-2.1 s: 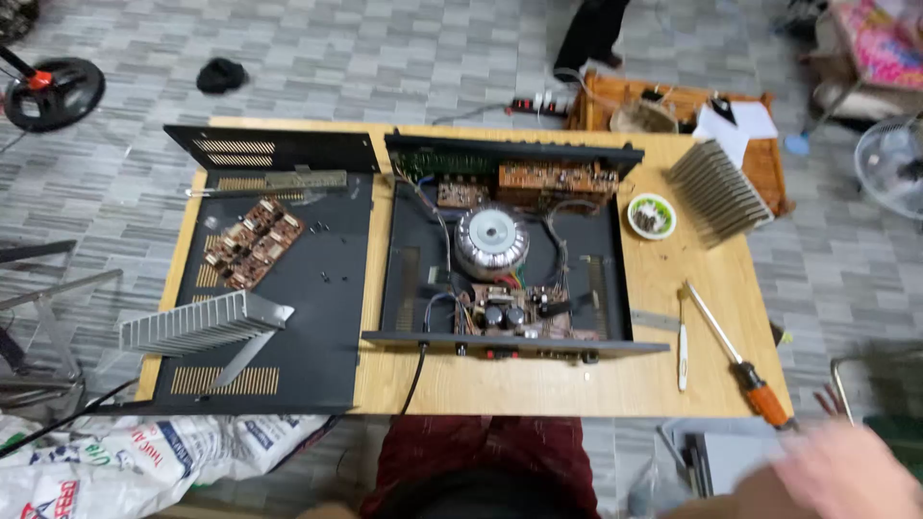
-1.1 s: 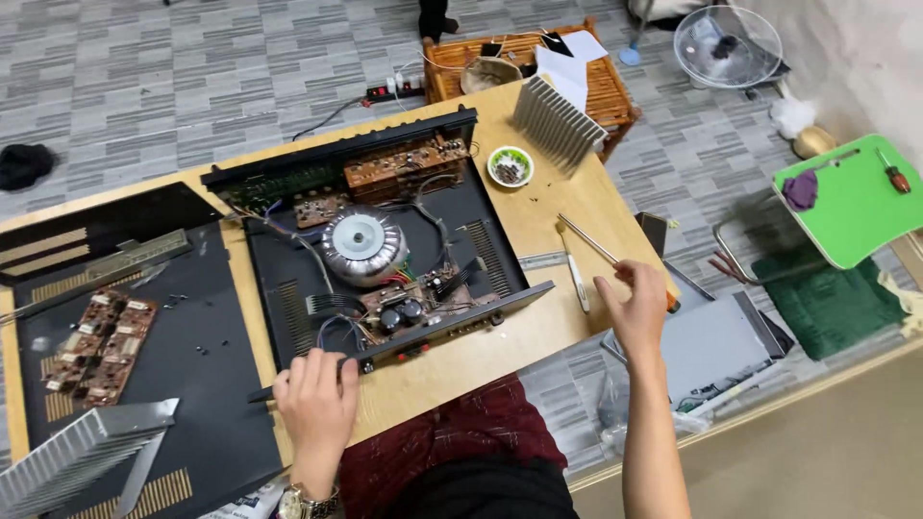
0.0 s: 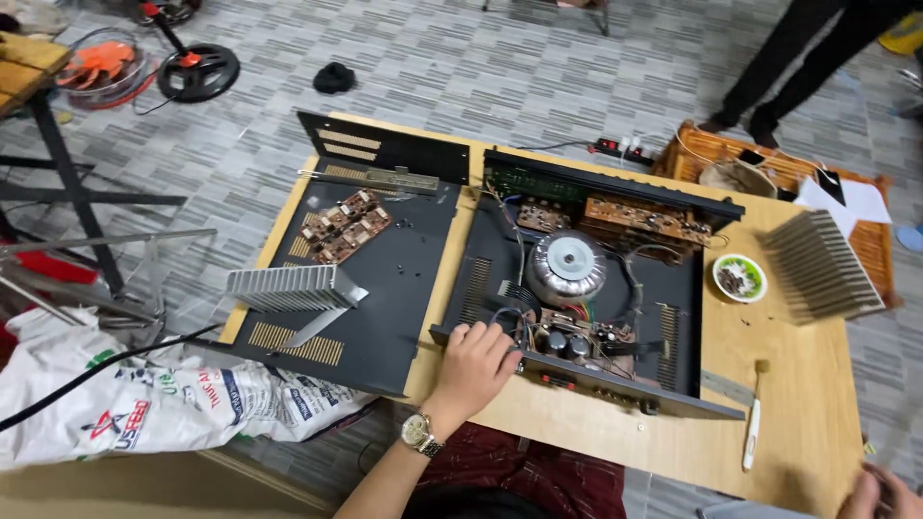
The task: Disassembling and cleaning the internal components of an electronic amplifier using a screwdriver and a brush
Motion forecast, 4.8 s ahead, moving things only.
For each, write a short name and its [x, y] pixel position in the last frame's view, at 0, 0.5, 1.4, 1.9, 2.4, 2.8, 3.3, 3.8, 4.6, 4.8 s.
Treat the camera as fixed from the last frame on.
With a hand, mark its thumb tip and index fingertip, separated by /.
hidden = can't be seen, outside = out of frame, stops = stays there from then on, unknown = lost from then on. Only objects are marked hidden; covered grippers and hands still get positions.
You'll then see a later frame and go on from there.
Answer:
screwdriver with orange and black handle: [883, 497] [644, 487] outside [595, 495] [527, 500] [535, 483] [614, 500] [610, 504] stops
left hand: [521, 351]/[506, 351] [528, 390]/[519, 369] [441, 518]/[453, 517] outside outside/[450, 509] [453, 490]/[442, 483] [493, 465]/[493, 463] [494, 453]/[500, 442] stops
right hand: [846, 461]/[845, 453] [631, 462]/[614, 474] outside [570, 500]/[589, 514] [504, 492]/[527, 513] [512, 475]/[529, 495] [588, 482]/[596, 501] [588, 484]/[594, 502] [582, 474]/[591, 499] [583, 476]/[590, 498]

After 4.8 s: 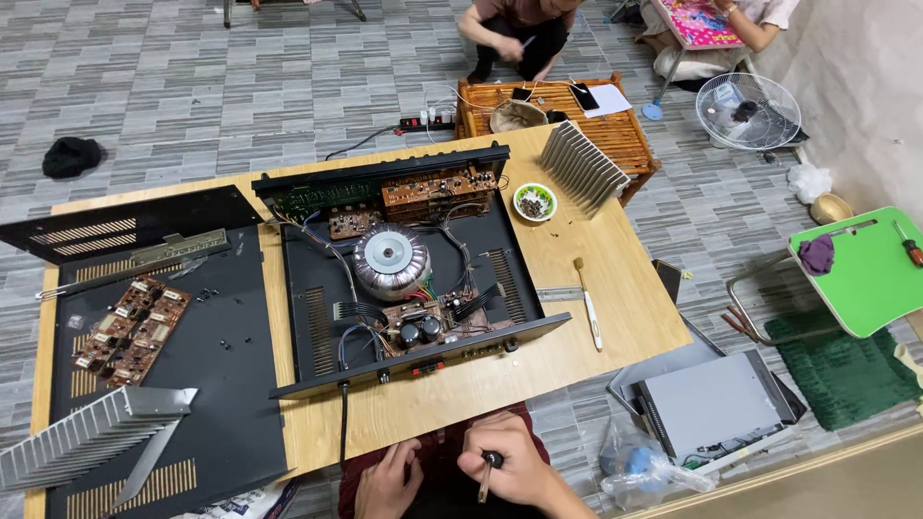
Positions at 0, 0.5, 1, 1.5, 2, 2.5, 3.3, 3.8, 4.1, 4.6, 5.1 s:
screwdriver with orange and black handle: [490, 463] [489, 462] [488, 462] [477, 441] [501, 429] [548, 360] [510, 318] [533, 321] [657, 290] [615, 304] [614, 306]
left hand: [418, 464]/[418, 446] [418, 464]/[419, 446] [418, 465]/[418, 446] [475, 495]/[463, 455] [485, 474]/[471, 448] [451, 377]/[433, 343] [413, 378]/[392, 373] stops
right hand: [461, 456]/[484, 466] [457, 455]/[482, 466] [457, 455]/[481, 467] [456, 452]/[466, 475] [472, 457]/[463, 440] [535, 382]/[535, 377] [502, 336]/[508, 321] [529, 328]/[523, 317] [644, 305]/[643, 311] [610, 317]/[631, 312] [608, 319]/[631, 313]

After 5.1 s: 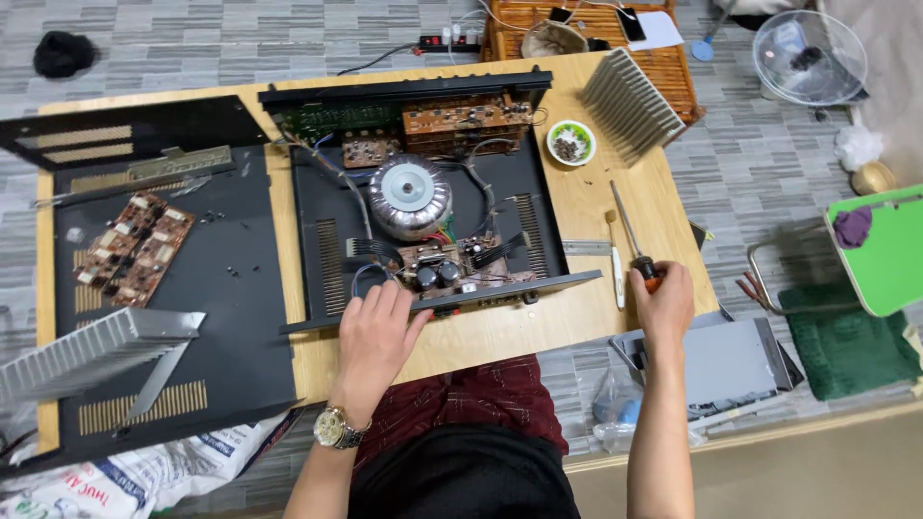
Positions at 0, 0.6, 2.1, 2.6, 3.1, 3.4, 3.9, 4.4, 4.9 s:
left hand: [431, 312]/[406, 309] [414, 312]/[402, 302] [392, 301]/[400, 309] [419, 319]/[399, 314] [429, 273]/[407, 274] [455, 160]/[445, 153] [455, 119]/[451, 112] [455, 118]/[451, 116] [444, 112]/[448, 113]
right hand: [632, 273]/[658, 268] [644, 266]/[659, 269] [658, 254]/[661, 251] [491, 245]/[492, 238] [488, 242]/[493, 238] [487, 242]/[490, 237] [474, 127]/[472, 97] [471, 122]/[468, 111] [471, 113]/[468, 108]

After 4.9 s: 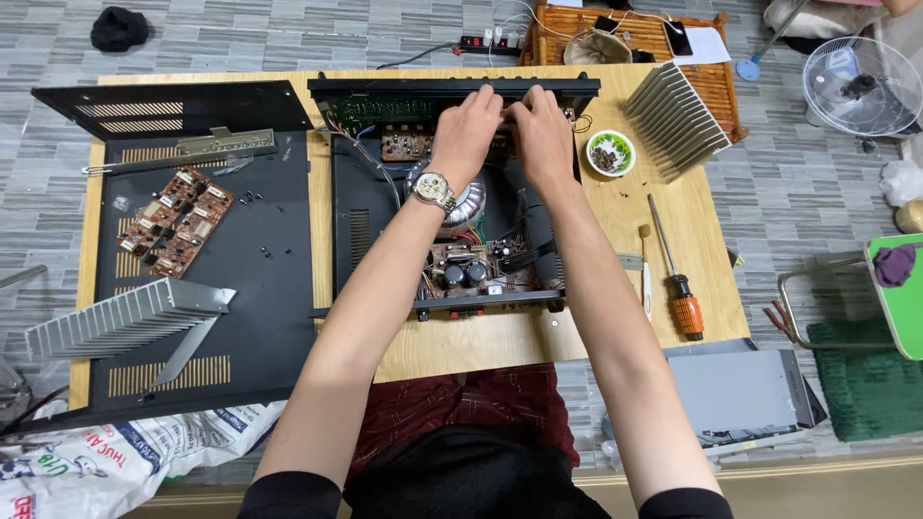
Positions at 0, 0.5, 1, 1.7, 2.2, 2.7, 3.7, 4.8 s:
right hand: [517, 120]/[515, 115] [510, 127]/[512, 116] [535, 92]/[531, 112] [538, 93]/[537, 111] [528, 95]/[537, 112] [527, 95]/[536, 114] [530, 89]/[536, 112] [526, 96]/[537, 112]

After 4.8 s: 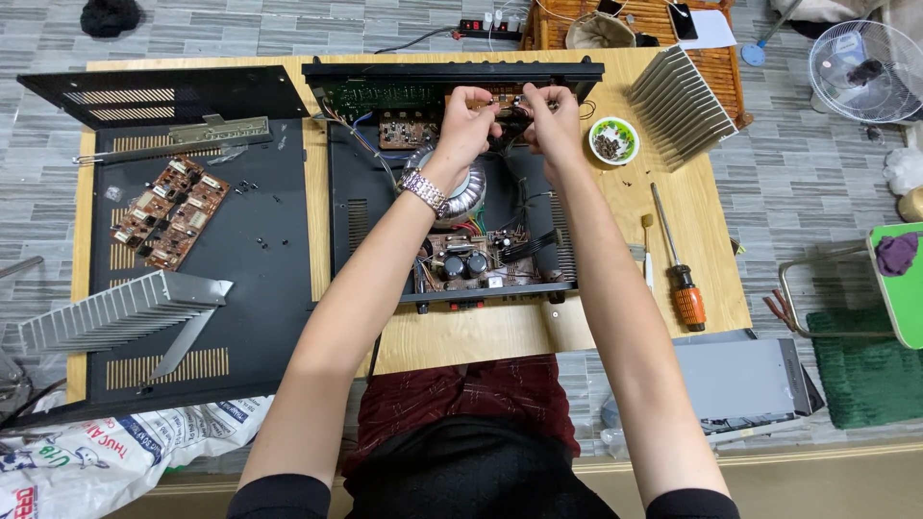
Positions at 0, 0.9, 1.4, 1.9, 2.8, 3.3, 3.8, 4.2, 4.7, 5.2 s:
left hand: [492, 109]/[489, 98] [491, 112]/[488, 99] [488, 109]/[488, 97] [538, 155]/[543, 153] [529, 154]/[534, 156] [531, 152]/[533, 157] [531, 153]/[532, 158] [532, 153]/[533, 157] [532, 153]/[531, 156] [516, 128]/[524, 103]
right hand: [527, 81]/[539, 98] [526, 81]/[537, 95] [559, 71]/[558, 83] [570, 100]/[584, 95] [573, 104]/[584, 108] [573, 102]/[584, 107] [568, 112]/[579, 111] [567, 114]/[577, 112] [568, 118]/[576, 112] [563, 110]/[572, 107]

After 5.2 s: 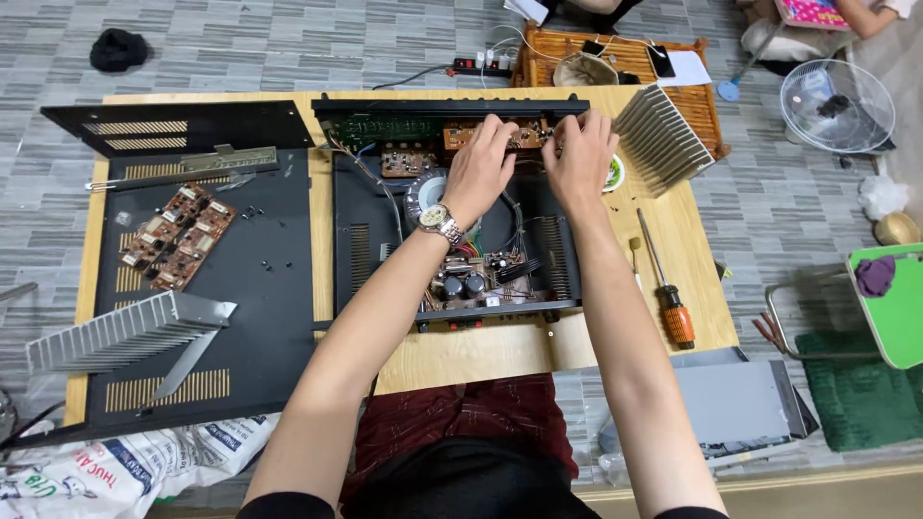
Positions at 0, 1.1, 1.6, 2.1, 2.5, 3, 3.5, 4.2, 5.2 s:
white toothbrush: [637, 280] [637, 280] [638, 283] [623, 130] [526, 80] [545, 118] [563, 114] stops
left hand: [510, 158]/[517, 135] [498, 142]/[494, 146] [506, 145]/[507, 136] [509, 150]/[501, 131] [515, 148]/[501, 128] [514, 141]/[505, 125] [509, 142]/[504, 128] [490, 140]/[486, 117] [494, 136]/[489, 113]
right hand: [553, 142]/[561, 139] [643, 299]/[662, 305] [641, 299]/[658, 311] [642, 152]/[649, 133] [537, 88]/[532, 82] [542, 104]/[536, 105] [556, 105]/[550, 105] [551, 107]/[543, 109] [551, 102]/[542, 106]

